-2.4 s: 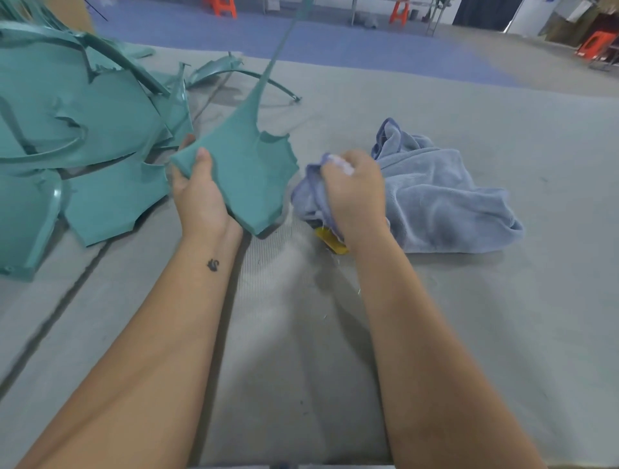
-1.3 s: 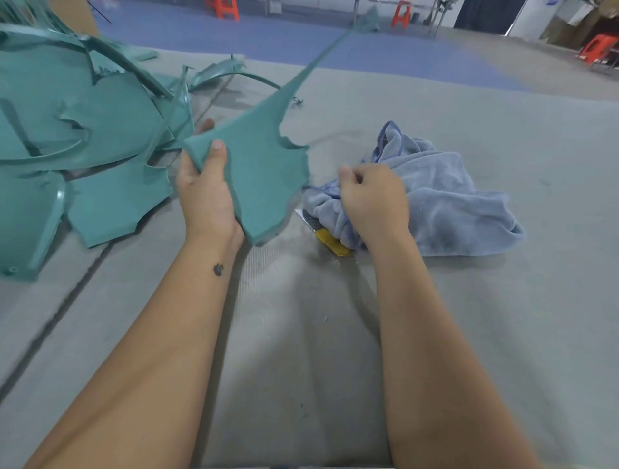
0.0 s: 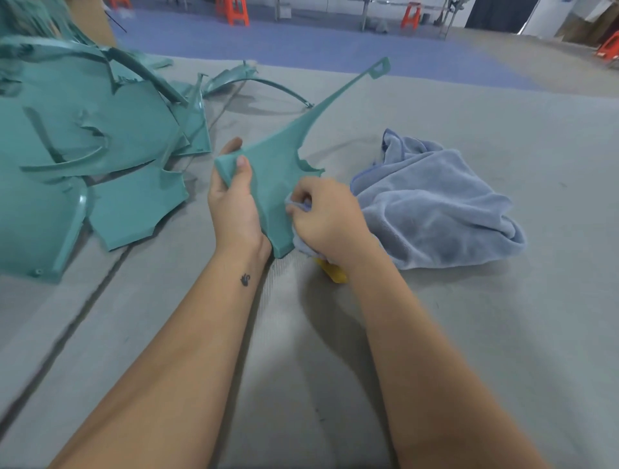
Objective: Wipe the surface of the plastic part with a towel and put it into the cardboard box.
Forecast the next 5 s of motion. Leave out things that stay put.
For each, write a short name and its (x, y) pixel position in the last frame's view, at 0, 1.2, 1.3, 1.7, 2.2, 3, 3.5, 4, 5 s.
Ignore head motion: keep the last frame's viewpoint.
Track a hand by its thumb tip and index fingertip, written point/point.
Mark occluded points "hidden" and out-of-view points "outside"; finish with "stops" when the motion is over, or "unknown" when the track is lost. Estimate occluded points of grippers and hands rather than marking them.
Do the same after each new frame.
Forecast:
teal plastic part with long thin arm: (273, 174) (274, 163) (288, 160) (302, 166) (324, 183) (319, 177) (323, 178) (285, 144) (251, 158)
blue-grey towel: (430, 208) (450, 207) (454, 206) (440, 207) (472, 219) (450, 209) (456, 211) (411, 210) (423, 211)
left hand: (246, 161)/(246, 143) (252, 148)/(242, 130) (273, 150)/(266, 121) (301, 168)/(311, 122) (318, 202)/(340, 159) (312, 195)/(333, 148) (324, 184)/(336, 151) (251, 137)/(260, 117) (197, 146)/(223, 126)
right hand: (291, 202)/(294, 206) (419, 156)/(405, 159) (416, 143)/(403, 142) (346, 149)/(340, 138) (435, 185)/(430, 182) (371, 163)/(366, 161) (397, 156)/(397, 161) (253, 205)/(257, 203) (317, 190)/(316, 202)

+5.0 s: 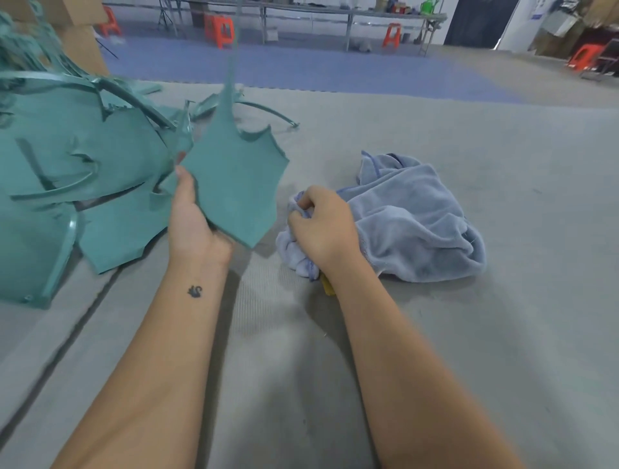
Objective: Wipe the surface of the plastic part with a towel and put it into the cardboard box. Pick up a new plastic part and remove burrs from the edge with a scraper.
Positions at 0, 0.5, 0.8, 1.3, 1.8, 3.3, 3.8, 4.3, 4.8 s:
teal plastic part with long thin arm: (236, 179) (291, 188) (346, 178) outside outside hidden hidden hidden hidden
blue-grey towel: (401, 222) (424, 231) (424, 231) (424, 231) hidden (409, 218) (373, 173) (436, 179) (420, 189)
left hand: (184, 169)/(209, 150) (279, 194)/(273, 184) (330, 178)/(326, 169) outside outside (310, 224)/(316, 211) (333, 148)/(335, 142) (324, 229)/(332, 219) (239, 199)/(258, 195)
right hand: (301, 207)/(300, 217) (314, 198)/(308, 192) (375, 190)/(359, 188) outside outside (336, 209)/(340, 219) (332, 185)/(319, 206) (380, 187)/(373, 205) (322, 256)/(330, 247)

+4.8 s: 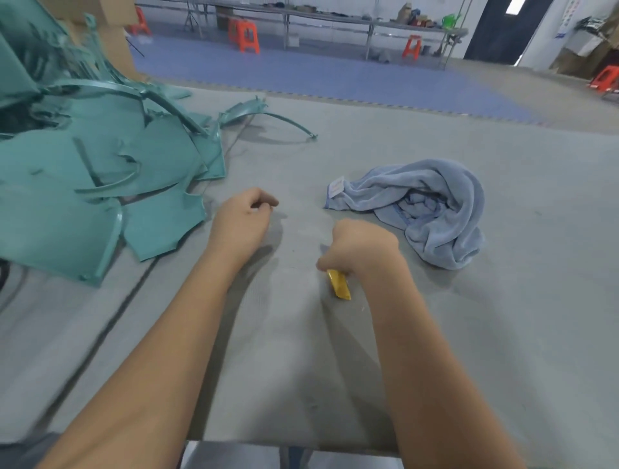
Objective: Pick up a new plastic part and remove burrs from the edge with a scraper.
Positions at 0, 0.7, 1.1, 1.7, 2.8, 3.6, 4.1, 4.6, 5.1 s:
yellow-handled scraper blade: (338, 281) (329, 280) (320, 214) (354, 202) (421, 172) (345, 202) (323, 211) (342, 198) (316, 210)
teal plastic part with long thin arm: (162, 220) (218, 208) (243, 209) (304, 242) (343, 202) (331, 191) (324, 176) (327, 176) (338, 177)
left hand: (261, 205)/(279, 202) (247, 232)/(254, 207) (267, 231)/(257, 210) (251, 215)/(261, 216) (292, 218)/(285, 209) (291, 216)/(280, 224) (284, 214)/(283, 224) (286, 215)/(288, 226) (291, 214)/(276, 237)
right hand: (332, 260)/(339, 253) (327, 273)/(327, 259) (327, 216)/(332, 232) (362, 207)/(354, 214) (419, 189)/(412, 185) (356, 197)/(332, 215) (327, 207)/(329, 227) (336, 205)/(325, 208) (326, 213)/(326, 228)

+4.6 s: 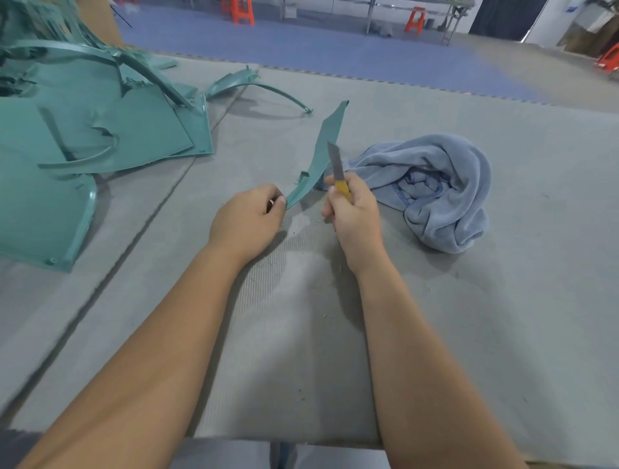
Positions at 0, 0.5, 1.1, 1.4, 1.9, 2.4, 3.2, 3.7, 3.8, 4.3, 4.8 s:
yellow-handled scraper blade: (339, 175) (311, 188) (317, 189) (335, 179) (385, 175) (344, 180) (309, 192) (344, 168) (318, 177) (336, 167) (320, 166)
teal plastic part with long thin arm: (323, 150) (335, 151) (341, 155) (344, 151) (342, 160) (350, 162) (338, 160) (328, 167) (336, 158) (325, 168) (338, 157)
left hand: (279, 194)/(280, 206) (284, 193)/(268, 217) (287, 193)/(265, 215) (288, 193)/(264, 216) (278, 203)/(254, 222) (299, 208)/(269, 219) (289, 190)/(284, 204) (286, 187)/(293, 198) (286, 188)/(294, 194) stops
right hand: (332, 182)/(321, 186) (321, 191)/(322, 207) (327, 190)/(324, 201) (345, 183)/(341, 189) (386, 180)/(383, 182) (347, 177)/(342, 185) (318, 193)/(319, 203) (351, 171)/(349, 177) (326, 179)/(326, 186) (344, 169)/(341, 174) (331, 171)/(327, 177)

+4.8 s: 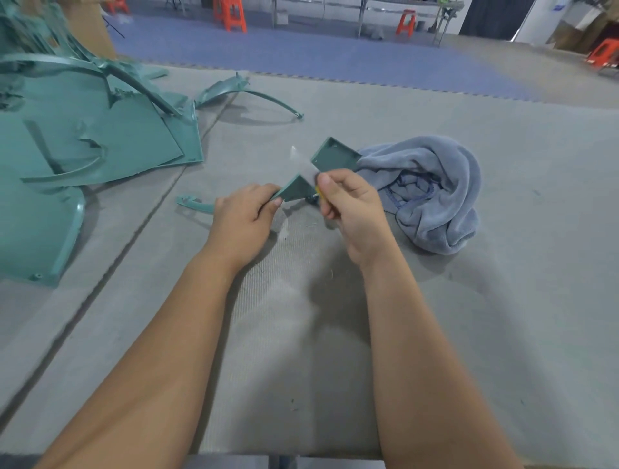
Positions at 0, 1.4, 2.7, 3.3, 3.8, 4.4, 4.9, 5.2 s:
yellow-handled scraper blade: (309, 172) (342, 143) (341, 142) (325, 170) (300, 173) (310, 170) (310, 175) (311, 175)
teal plastic part with long thin arm: (327, 162) (320, 185) (318, 184) (322, 183) (328, 159) (343, 158) stops
left hand: (274, 196)/(283, 197) (283, 187)/(269, 214) (281, 185)/(269, 212) (283, 184)/(270, 211) (282, 185)/(272, 208) (292, 192)/(291, 208) (293, 194)/(298, 208) (293, 193)/(297, 208)
right hand: (319, 177)/(316, 183) (347, 153)/(339, 161) (345, 150)/(338, 168) (333, 175)/(332, 193) (309, 176)/(310, 196) (316, 175)/(316, 194) (317, 179)/(323, 201) (316, 181)/(318, 201)

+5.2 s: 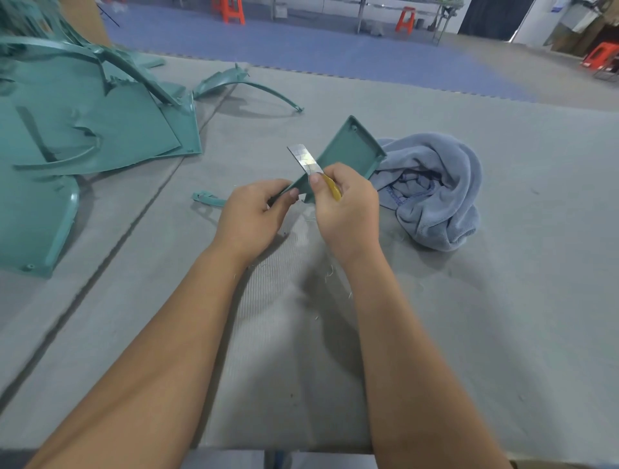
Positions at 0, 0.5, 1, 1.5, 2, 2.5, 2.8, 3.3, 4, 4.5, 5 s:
yellow-handled scraper blade: (311, 168) (311, 165) (323, 153) (353, 161) (345, 170) (346, 165) (324, 171) (300, 175) (288, 188) (294, 179) (261, 206)
teal plastic part with long thin arm: (346, 152) (344, 150) (358, 157) (307, 136) (344, 144) (344, 143) (345, 141) (340, 141) (333, 145) (329, 145) (328, 146)
left hand: (293, 186)/(297, 202) (294, 182)/(297, 197) (264, 191)/(265, 180) (270, 194)/(266, 183) (282, 203)/(292, 186) (278, 194)/(290, 184) (280, 195)/(291, 185) (284, 202)/(285, 201) (273, 196)/(266, 212) (261, 199)/(265, 209) (249, 197)/(255, 202)
right hand: (317, 174)/(319, 195) (312, 172)/(315, 193) (330, 165)/(325, 176) (357, 167)/(347, 183) (355, 174)/(353, 203) (353, 172)/(350, 195) (334, 176)/(339, 199) (309, 181)/(316, 204) (299, 193)/(312, 215) (306, 184)/(299, 195) (275, 208)/(269, 224)

